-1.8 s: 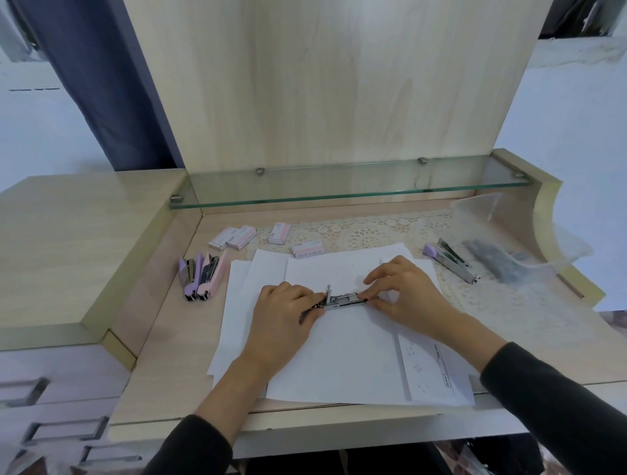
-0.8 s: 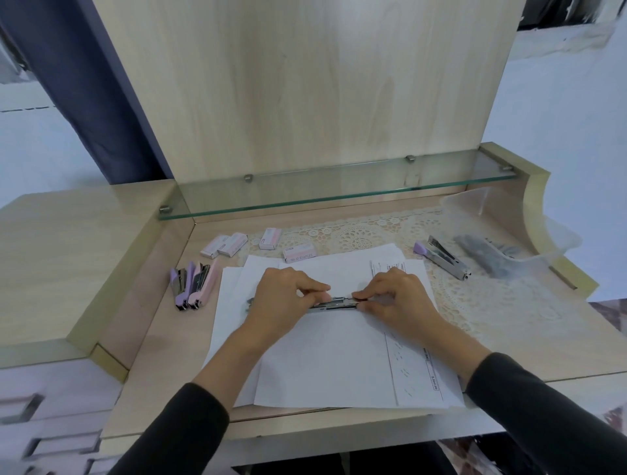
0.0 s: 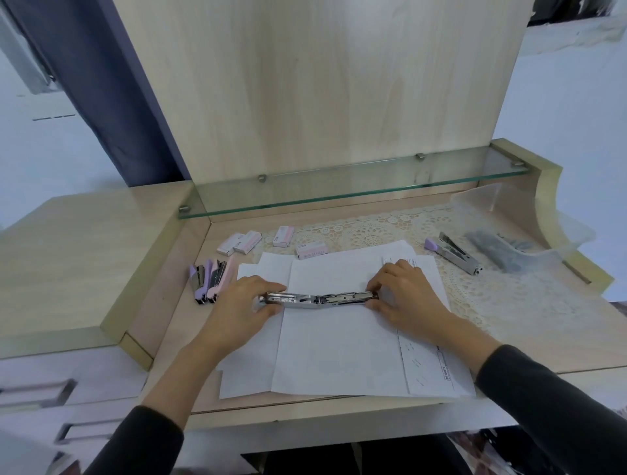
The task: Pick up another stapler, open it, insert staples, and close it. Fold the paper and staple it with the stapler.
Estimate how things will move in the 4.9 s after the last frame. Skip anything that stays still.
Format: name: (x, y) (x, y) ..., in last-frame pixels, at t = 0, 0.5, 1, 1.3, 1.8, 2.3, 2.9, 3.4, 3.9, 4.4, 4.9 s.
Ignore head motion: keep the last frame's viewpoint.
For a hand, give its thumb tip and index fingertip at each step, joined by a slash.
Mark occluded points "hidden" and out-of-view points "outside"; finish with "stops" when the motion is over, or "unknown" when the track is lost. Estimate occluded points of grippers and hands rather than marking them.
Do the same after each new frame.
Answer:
light blue stapler: (319, 299) (322, 288) (325, 281) (362, 281) (446, 273) (486, 283) (491, 282) (446, 255) (429, 263) (429, 275) (427, 279)
white paper with folded printed edge: (358, 326) (358, 326) (358, 326) (358, 326) (358, 326) (360, 332) (363, 334) (348, 331) (341, 335) (346, 345) (348, 347)
left hand: (280, 304)/(285, 286) (312, 289)/(315, 274) (284, 261)/(294, 240) (306, 269)/(317, 260) (380, 268)/(379, 263) (406, 285)/(393, 246) (390, 245)/(399, 233) (395, 238)/(404, 221) (391, 246)/(403, 231) (396, 256)/(406, 239) (397, 256)/(406, 241)
right hand: (362, 297)/(364, 288) (335, 306)/(332, 288) (317, 304)/(314, 271) (342, 294)/(354, 276) (418, 289)/(439, 274) (464, 281)/(463, 271) (463, 260)/(457, 272) (431, 251)/(425, 250) (411, 265)/(410, 262) (410, 274)/(419, 273) (407, 278)/(416, 274)

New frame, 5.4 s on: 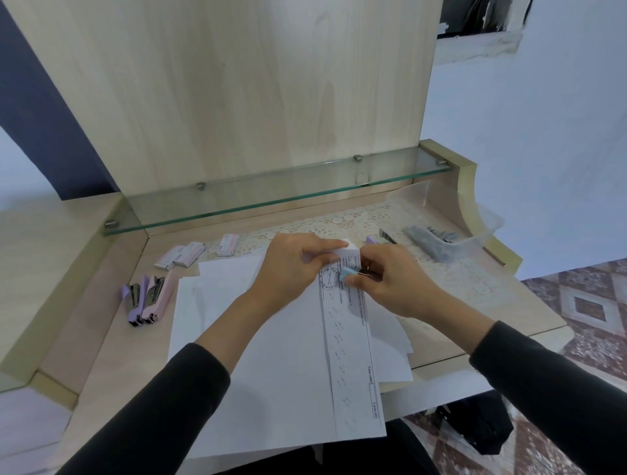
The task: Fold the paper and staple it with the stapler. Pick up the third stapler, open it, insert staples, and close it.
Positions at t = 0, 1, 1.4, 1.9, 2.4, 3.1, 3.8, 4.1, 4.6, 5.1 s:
light blue stapler: (357, 274) (368, 281) (393, 251) (378, 256) (369, 259) (377, 267) stops
pink stapler: (159, 297) (159, 297) (159, 297) (159, 297) (159, 297) (153, 290) (169, 287) (167, 285) (161, 271) (246, 281)
white paper with folded printed edge: (286, 348) (287, 346) (293, 338) (309, 332) (296, 327) stops
left hand: (334, 253)/(342, 237) (331, 255)/(338, 238) (330, 254)/(334, 237) (337, 256)/(337, 251) (269, 261)/(272, 255) (162, 299)/(160, 296) (172, 291)/(169, 297) (173, 288)/(156, 297) (173, 275)/(158, 268) (260, 281)/(243, 271)
right hand: (342, 271)/(374, 274) (350, 285)/(358, 277) (384, 247)/(378, 245) (376, 258)/(371, 232) (366, 264)/(367, 243) (308, 299)/(308, 280) (310, 299)/(311, 282) (310, 299)/(312, 282) (311, 298)/(310, 280) (309, 297)/(308, 278)

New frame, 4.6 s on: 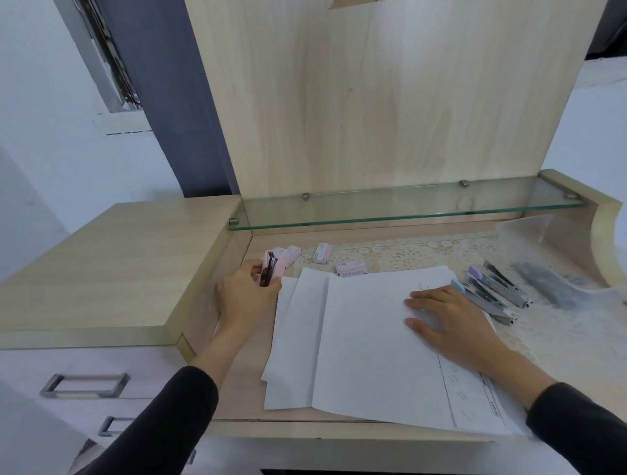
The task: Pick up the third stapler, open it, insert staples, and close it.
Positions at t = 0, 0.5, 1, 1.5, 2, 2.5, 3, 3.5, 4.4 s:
pink stapler: (270, 268) (352, 292) (375, 314) (369, 307) (378, 309) (379, 316) (374, 318) (365, 326) (394, 329)
left hand: (280, 274)/(267, 265) (365, 294)/(350, 282) (391, 311)/(383, 273) (375, 297)/(374, 265) (381, 296)/(377, 273) (384, 297)/(381, 294) (360, 302)/(359, 292) (322, 331)/(320, 320) (389, 329)/(403, 322)
right hand: (406, 320)/(405, 301) (405, 318)/(403, 299) (408, 302)/(401, 292) (388, 284)/(385, 290) (387, 290)/(384, 288) (382, 301)/(380, 295) (398, 308)/(399, 303) (415, 328)/(407, 312) (410, 331)/(409, 318)

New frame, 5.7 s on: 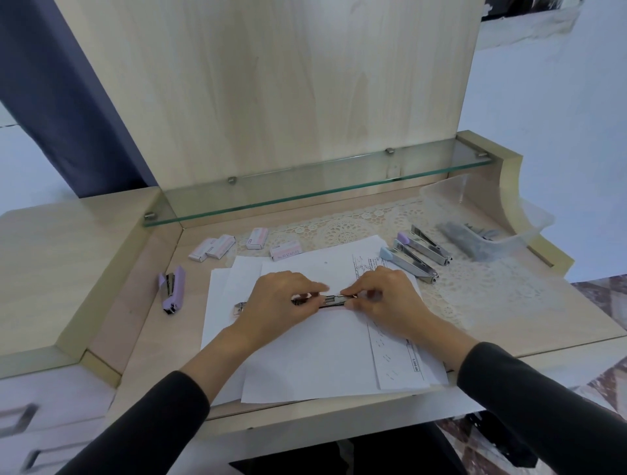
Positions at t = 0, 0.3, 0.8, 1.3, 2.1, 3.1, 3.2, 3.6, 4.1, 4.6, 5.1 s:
pink stapler: (321, 301) (314, 302) (308, 307) (307, 308) (307, 302) stops
small piece of staples: hidden hidden hidden hidden hidden hidden hidden hidden (347, 265) (472, 211) hidden
left hand: (323, 294)/(330, 286) (301, 296)/(305, 284) (302, 310)/(301, 299) (300, 311)/(302, 300) (287, 308)/(297, 296) (280, 305)/(293, 295) (280, 305)/(293, 295) (282, 305)/(295, 296) stops
right hand: (342, 301)/(339, 290) (344, 301)/(342, 291) (347, 307)/(336, 304) (345, 304)/(329, 289) (337, 297)/(335, 290) (333, 304)/(329, 301) (333, 306)/(327, 304) (337, 305)/(331, 305) (351, 270)/(350, 270) (474, 210)/(472, 210) (443, 215)/(443, 213)

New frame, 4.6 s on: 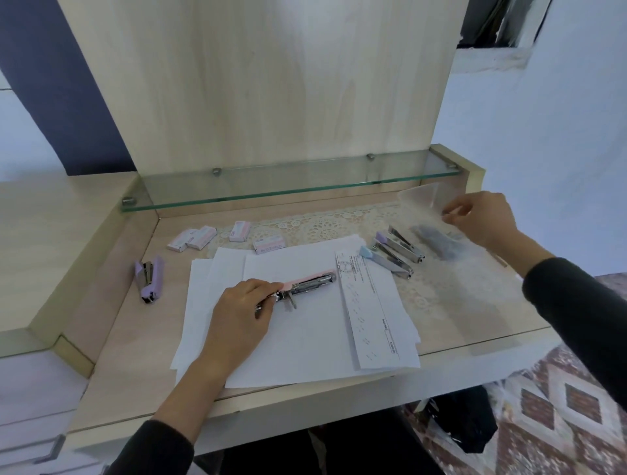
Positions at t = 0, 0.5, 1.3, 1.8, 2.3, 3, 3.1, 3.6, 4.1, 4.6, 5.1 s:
left hand: (273, 293)/(280, 285) (272, 293)/(280, 285) (256, 246)/(248, 236) (273, 251)/(264, 239) (263, 253)/(256, 237) (265, 252)/(264, 237) stops
right hand: (446, 214)/(443, 214) (419, 216)/(419, 214) (301, 233)/(297, 228) (286, 243)/(286, 237) (287, 247)/(284, 234) (291, 241)/(298, 240) (293, 240)/(297, 234) (285, 242)/(292, 244) (281, 243)/(290, 244) (290, 243)/(291, 245) (288, 232)/(291, 232)

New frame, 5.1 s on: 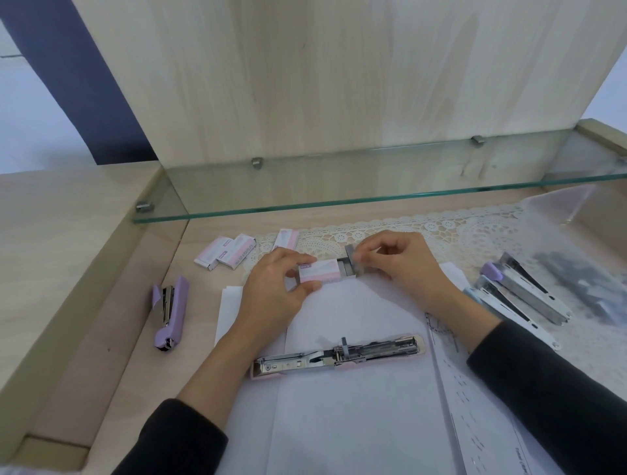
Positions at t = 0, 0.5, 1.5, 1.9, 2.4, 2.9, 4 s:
strip of staples: (351, 260) (349, 259) (333, 267) (328, 267) (321, 263) stops
left hand: (317, 279)/(315, 257) (319, 280)/(316, 258) (331, 269)/(328, 264) (327, 268)/(323, 262) (316, 265)/(316, 259) (317, 266)/(317, 259) (312, 265)/(313, 262)
right hand: (351, 256)/(356, 258) (352, 261)/(356, 253) (334, 272)/(334, 260) (339, 271)/(340, 262) (361, 257)/(359, 251) (352, 266)/(353, 261) (346, 268)/(339, 262)

